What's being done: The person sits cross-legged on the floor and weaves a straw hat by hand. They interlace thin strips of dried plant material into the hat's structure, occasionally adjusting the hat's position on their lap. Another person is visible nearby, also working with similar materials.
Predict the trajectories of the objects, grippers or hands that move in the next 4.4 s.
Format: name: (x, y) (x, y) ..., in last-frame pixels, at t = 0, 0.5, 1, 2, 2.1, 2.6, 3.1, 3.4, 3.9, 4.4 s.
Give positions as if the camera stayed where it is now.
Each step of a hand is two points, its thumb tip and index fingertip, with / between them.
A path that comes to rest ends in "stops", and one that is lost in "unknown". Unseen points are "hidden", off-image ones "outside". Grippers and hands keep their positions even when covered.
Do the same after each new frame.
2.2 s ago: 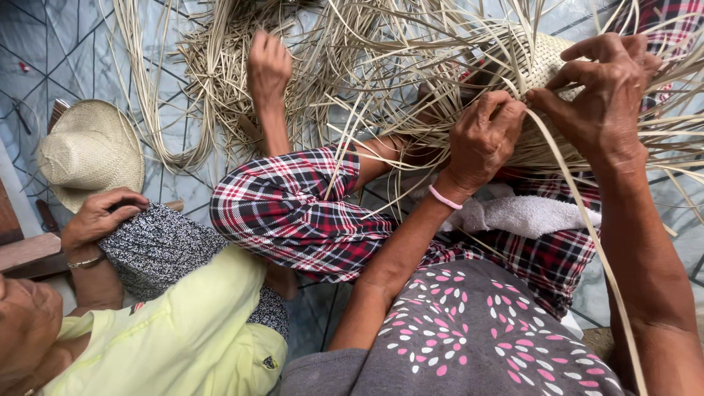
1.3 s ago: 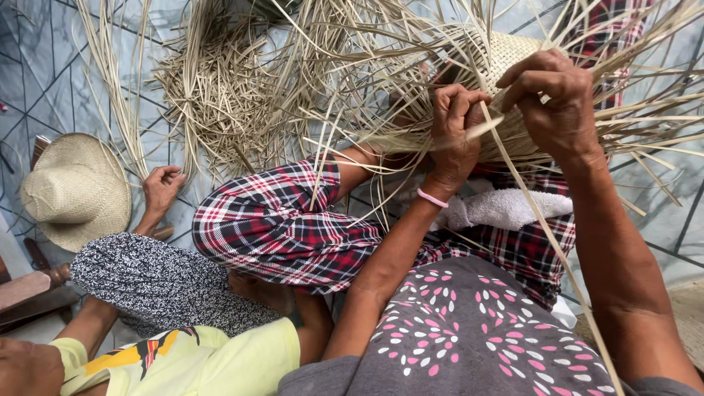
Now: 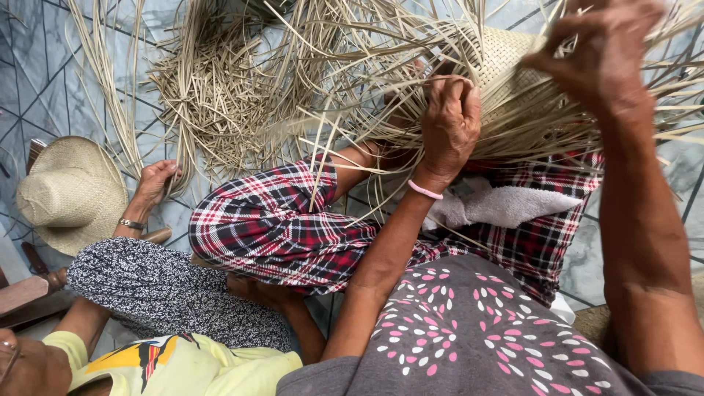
left hand: (472, 88)/(466, 92) (480, 92)/(482, 82) (487, 92)/(489, 83) (483, 98)/(479, 79) (483, 101)/(483, 88) (473, 85)/(468, 85) (482, 87)/(479, 78) (481, 91)/(474, 79) (482, 85)/(479, 77) (487, 80)/(483, 76)
right hand: (520, 61)/(549, 51) (517, 58)/(501, 69) (519, 65)/(508, 77) (497, 73)/(513, 76) (498, 70)/(514, 74) (507, 56)/(542, 52) (495, 59)/(499, 70) (482, 84)/(495, 80) (494, 67)/(498, 71) (488, 65)/(502, 64)

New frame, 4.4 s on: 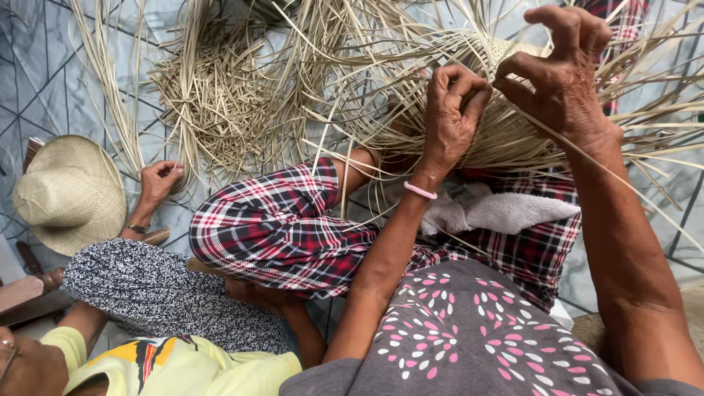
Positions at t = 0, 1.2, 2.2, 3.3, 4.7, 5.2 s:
partly woven straw hat with loose strips: (497, 97) (510, 88) (514, 90) (500, 99) (507, 96) (502, 99)
left hand: (489, 88)/(485, 84) (476, 89)/(470, 74) (484, 83)/(481, 79) (482, 85)/(479, 84) (477, 76)/(470, 78) (474, 83)/(477, 78)
right hand: (491, 73)/(505, 73) (581, 37)/(571, 46) (506, 46)/(497, 39) (510, 62)/(528, 70) (505, 56)/(505, 50) (490, 65)/(500, 66)

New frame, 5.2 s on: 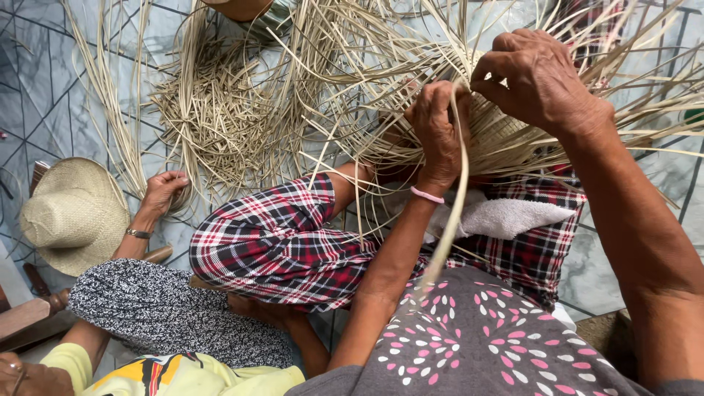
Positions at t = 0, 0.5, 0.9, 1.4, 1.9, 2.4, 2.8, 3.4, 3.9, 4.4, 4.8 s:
left hand: (462, 96)/(464, 91) (458, 90)/(452, 97) (459, 85)/(454, 80) (460, 90)/(459, 87) (470, 86)/(472, 82) (470, 96)/(468, 86) (460, 83)/(454, 83) (468, 83)/(469, 78) (469, 84)/(468, 77) (466, 78)/(463, 83) (460, 85)/(456, 77)
right hand: (476, 77)/(486, 78) (479, 79)/(487, 83) (486, 68)/(488, 68) (477, 58)/(463, 62) (469, 72)/(471, 61) (479, 69)/(500, 64) (474, 68)/(510, 64) (486, 80)/(486, 92) (473, 63)/(499, 61) (467, 66)/(489, 55) (501, 45)/(515, 40)

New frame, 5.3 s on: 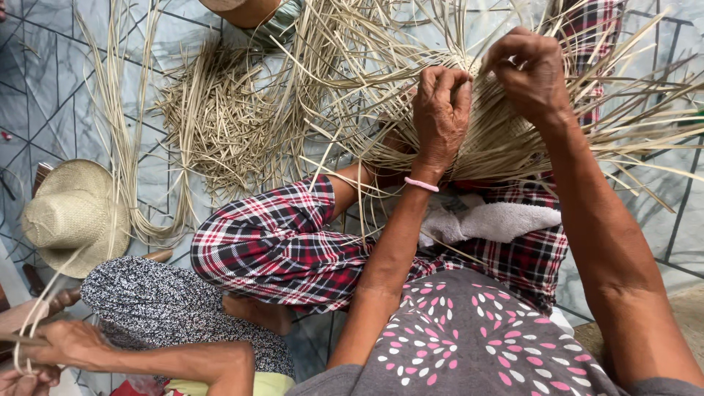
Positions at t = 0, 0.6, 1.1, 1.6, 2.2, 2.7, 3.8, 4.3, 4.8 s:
left hand: (466, 84)/(466, 80) (471, 81)/(471, 80) (467, 90)/(467, 82) (458, 78)/(451, 77) (469, 73)/(467, 71) (472, 75)/(472, 70) (465, 117)/(449, 97) (464, 100)/(449, 99) (463, 67)/(432, 57)
right hand: (502, 63)/(486, 70) (467, 70)/(480, 67) (465, 71)/(489, 68) (497, 58)/(523, 52) (485, 51)/(489, 65) (476, 60)/(488, 63) (474, 60)/(479, 64) (474, 58)/(477, 64) (496, 51)/(495, 42)

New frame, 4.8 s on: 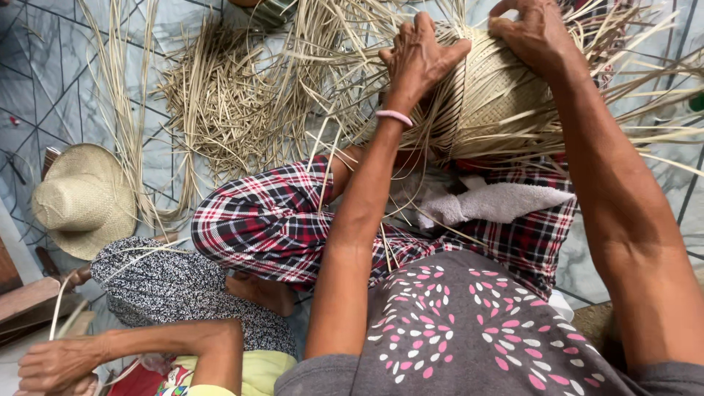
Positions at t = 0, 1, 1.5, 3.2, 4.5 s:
partly woven straw hat with loose strips: (493, 90) (478, 99) (475, 104) (474, 100) (494, 92)
left hand: (466, 43)/(434, 34) (458, 30)/(446, 52) (458, 53)/(460, 40) unknown
right hand: (500, 25)/(499, 16) (488, 57)/(465, 50) (491, 61)/(468, 56) (491, 60)/(468, 50) (525, 35)/(527, 31)

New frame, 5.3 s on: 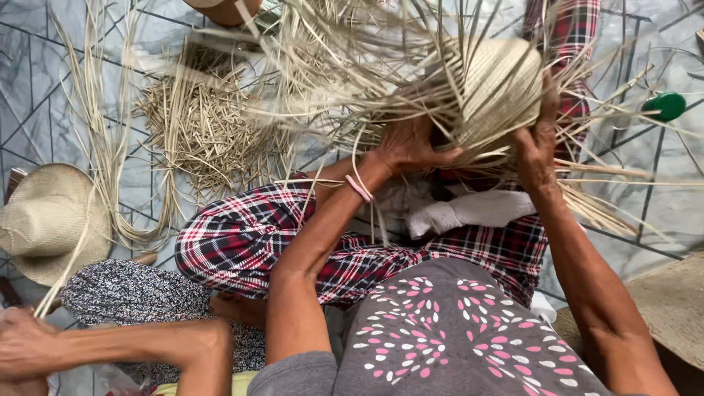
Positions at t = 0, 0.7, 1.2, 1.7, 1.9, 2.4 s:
partly woven straw hat with loose strips: (493, 93) (481, 98) stops
left hand: (459, 149)/(456, 107) (469, 164)/(450, 116) (449, 154)/(440, 94) (451, 155)/(424, 129) (447, 176)/(432, 157) (438, 135)/(438, 124)
right hand: (510, 123)/(547, 71) (503, 143)/(521, 103) (497, 131)/(531, 84) (584, 222)/(592, 189) (485, 196)/(477, 170) (448, 153)/(457, 131)

